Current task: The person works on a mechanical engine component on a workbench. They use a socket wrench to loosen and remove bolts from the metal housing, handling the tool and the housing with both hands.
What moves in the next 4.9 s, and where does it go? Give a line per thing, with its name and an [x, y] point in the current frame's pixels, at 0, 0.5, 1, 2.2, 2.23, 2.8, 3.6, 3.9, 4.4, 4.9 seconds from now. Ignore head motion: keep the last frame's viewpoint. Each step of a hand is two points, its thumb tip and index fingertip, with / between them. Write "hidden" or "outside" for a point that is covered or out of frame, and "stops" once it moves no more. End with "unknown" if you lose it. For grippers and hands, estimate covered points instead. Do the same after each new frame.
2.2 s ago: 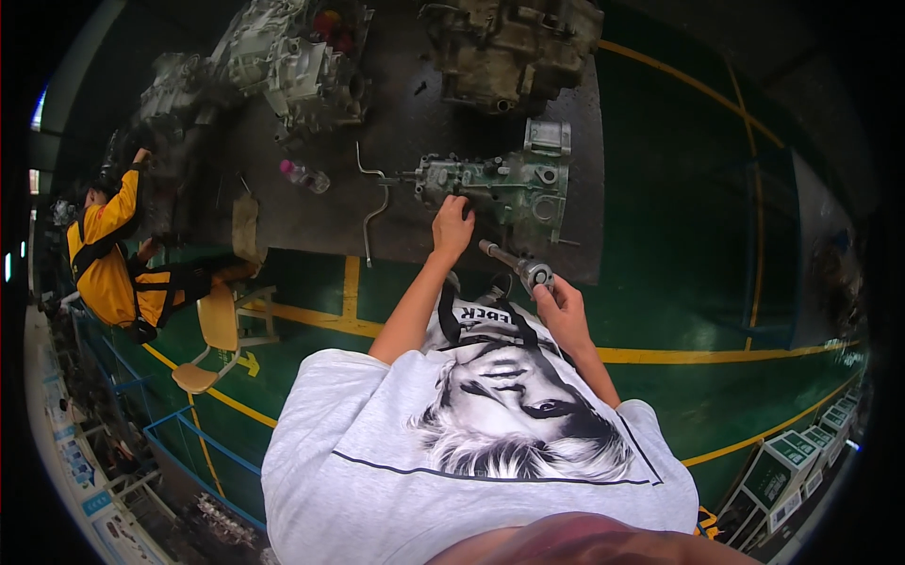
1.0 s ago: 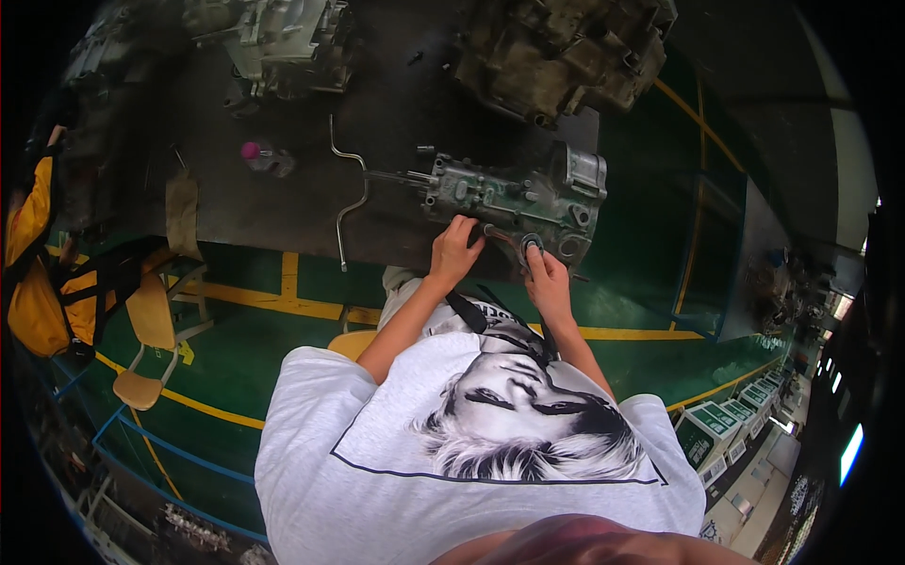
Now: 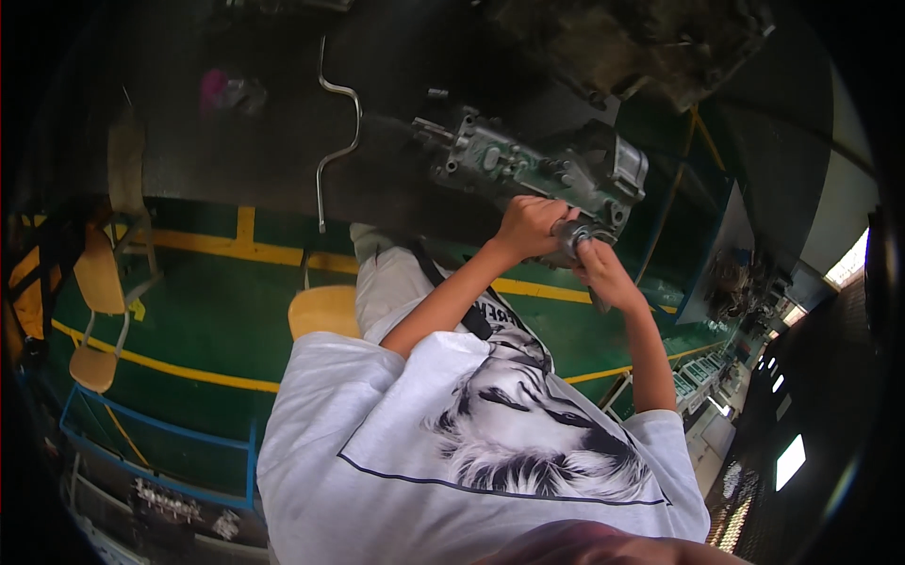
chrome ratchet socket wrench: [574, 242] [586, 256] [575, 268] [597, 245] [598, 246] [577, 271] [555, 246] [564, 248] [597, 263] [593, 262]
left hand: [576, 216]/[553, 222] [580, 231]/[562, 232] [572, 240]/[548, 243] [575, 221]/[556, 227] [575, 222]/[556, 228] [565, 224]/[542, 230] [559, 217]/[531, 227] [560, 218]/[537, 228] [571, 222]/[548, 231] [563, 211]/[536, 225]
right hand: [578, 238]/[573, 262] [608, 249]/[578, 292] [581, 272]/[578, 301] [596, 257]/[625, 245] [599, 258]/[627, 244] [564, 326]/[581, 325] [558, 238]/[559, 275] [560, 239]/[569, 273] [597, 263]/[594, 290] [598, 259]/[586, 285]

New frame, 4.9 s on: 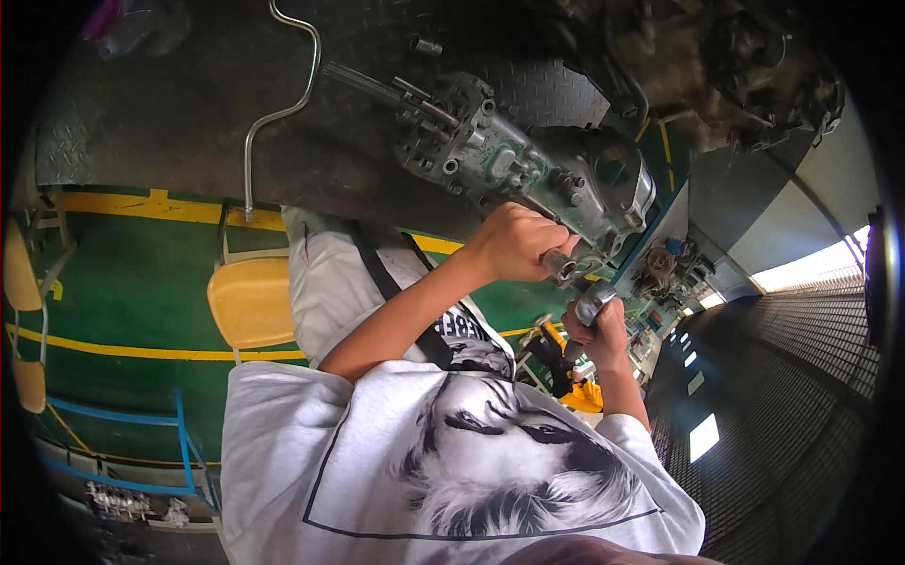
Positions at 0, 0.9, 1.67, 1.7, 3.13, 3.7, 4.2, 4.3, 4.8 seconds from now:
chrome ratchet socket wrench: [594, 302] [601, 308] [606, 296] [606, 296] [554, 288] [544, 282] [534, 279] [550, 263] [538, 248]
left hand: [572, 238]/[539, 248] [575, 272]/[555, 274] [566, 257]/[559, 255] [568, 257]/[558, 255] [543, 249]/[530, 246] [549, 243]/[524, 243] [547, 238]/[515, 242] [535, 227]/[513, 229] [530, 211]/[494, 215]
right hand: [605, 307]/[577, 321] [617, 317]/[579, 323] [623, 307]/[581, 302] [623, 306]/[581, 301] [576, 285]/[545, 317] [549, 313]/[541, 322] [559, 316]/[572, 303] [590, 294]/[605, 285] [574, 286]/[596, 280]

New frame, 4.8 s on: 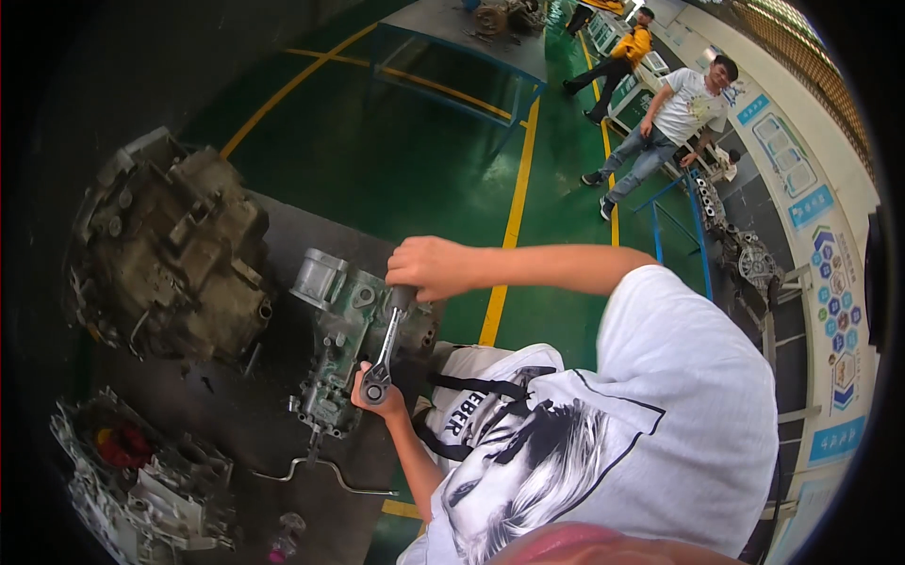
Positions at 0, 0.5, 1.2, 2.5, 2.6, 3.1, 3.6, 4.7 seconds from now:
chrome ratchet socket wrench: [385, 356] [364, 366] [395, 393] [397, 352] [379, 366] [394, 352] [397, 317] [373, 341]
left hand: [361, 363]/[372, 381] [351, 375]/[352, 376] [360, 367]/[366, 382] [407, 375]/[398, 372] [365, 362]/[366, 374] [386, 370]/[380, 368] [370, 348]/[362, 357] [344, 353]/[353, 362]
right hand: [422, 299]/[408, 285] [403, 305]/[390, 295] [468, 378]/[465, 359] [411, 270]/[389, 266] [448, 313]/[441, 302] [449, 298]/[430, 290] [453, 292]/[435, 283] [437, 320]/[416, 303]

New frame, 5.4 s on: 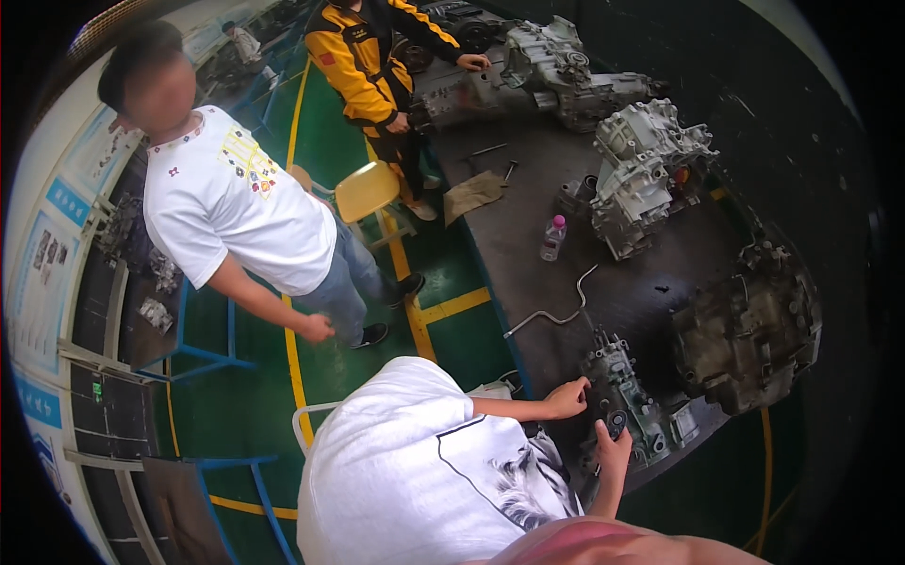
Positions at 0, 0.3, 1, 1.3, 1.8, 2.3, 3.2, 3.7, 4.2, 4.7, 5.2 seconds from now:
chrome ratchet socket wrench: [615, 427] [624, 427] [630, 430] [630, 451] [611, 457] [600, 458] [597, 463] [600, 468] [597, 479] [589, 465] [591, 477]
left hand: [585, 402]/[589, 385] [594, 415]/[603, 394] [598, 409]/[602, 401] [597, 405]/[598, 401] [598, 410]/[599, 400] [598, 404]/[601, 397] [596, 404]/[597, 393] [597, 405]/[598, 396] [594, 406]/[597, 394] [587, 396]/[585, 382] [591, 396]/[594, 382]
right hand: [602, 420]/[604, 430] [618, 415]/[610, 432] [639, 417]/[627, 429] [637, 446]/[627, 455] [605, 449]/[599, 458] [594, 451]/[587, 460] [593, 461]/[586, 470] [595, 465]/[589, 476] [591, 473]/[585, 487] [587, 457]/[576, 476] [596, 464]/[570, 485]

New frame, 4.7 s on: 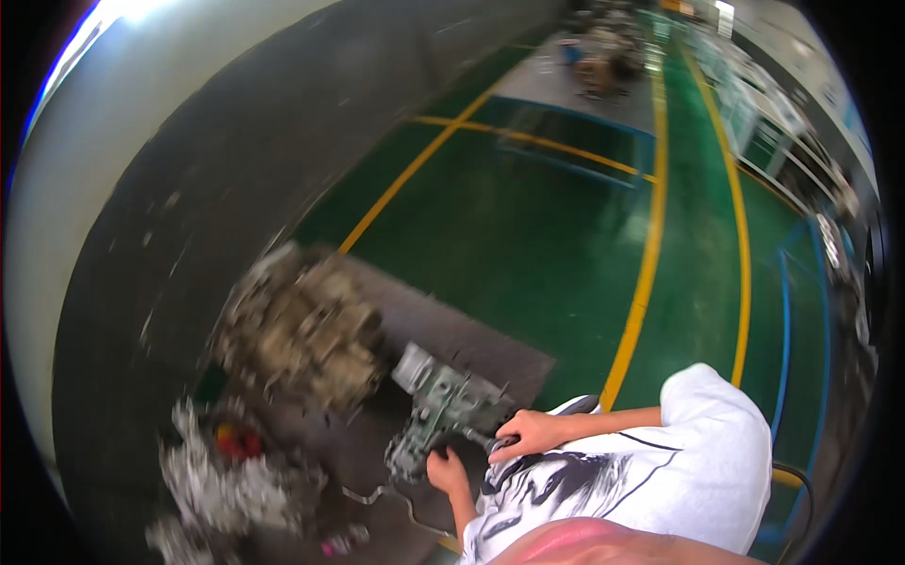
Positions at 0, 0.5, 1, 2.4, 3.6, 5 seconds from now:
chrome ratchet socket wrench: [502, 445] [510, 439] [512, 445] [510, 452] [502, 435] [501, 425]
left hand: [451, 447]/[441, 455] [449, 446]/[436, 450] [445, 448]/[438, 457] [449, 447]/[443, 458] [462, 430]/[454, 439] [455, 430]/[447, 433]
right hand: [497, 458]/[519, 442] [497, 452]/[530, 444] [501, 457]/[532, 446] [506, 466]/[527, 447] [498, 442]/[514, 437] [493, 433]/[511, 428]

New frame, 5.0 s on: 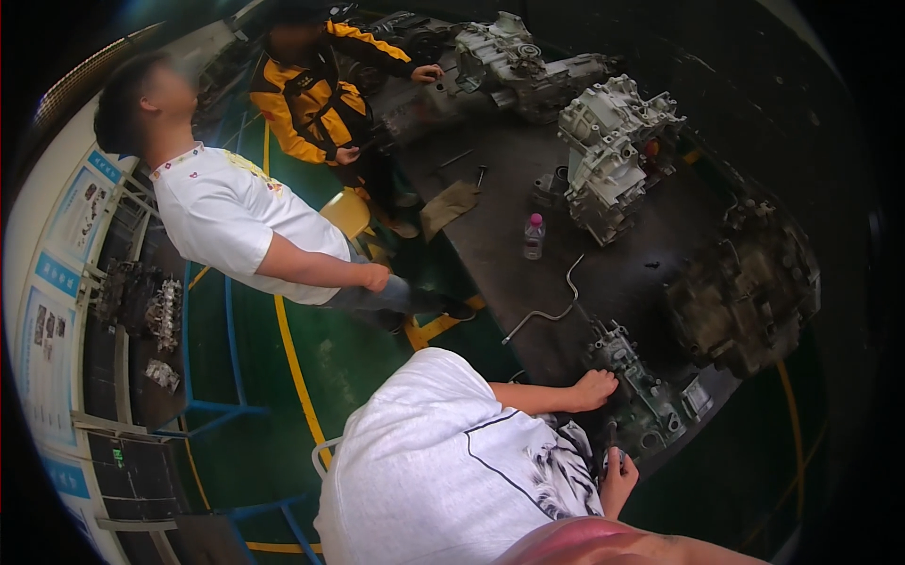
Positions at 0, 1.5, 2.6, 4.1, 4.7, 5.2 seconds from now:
left hand: [606, 395]/[608, 387] [601, 395]/[602, 385] [603, 393]/[602, 386] [603, 393]/[603, 383] [605, 390]/[606, 387] [589, 382]/[582, 373]
right hand: [614, 448]/[607, 464] [608, 453]/[604, 469] [612, 458]/[605, 470] [635, 457]/[621, 469] [628, 458]/[616, 473] [610, 450]/[602, 464]

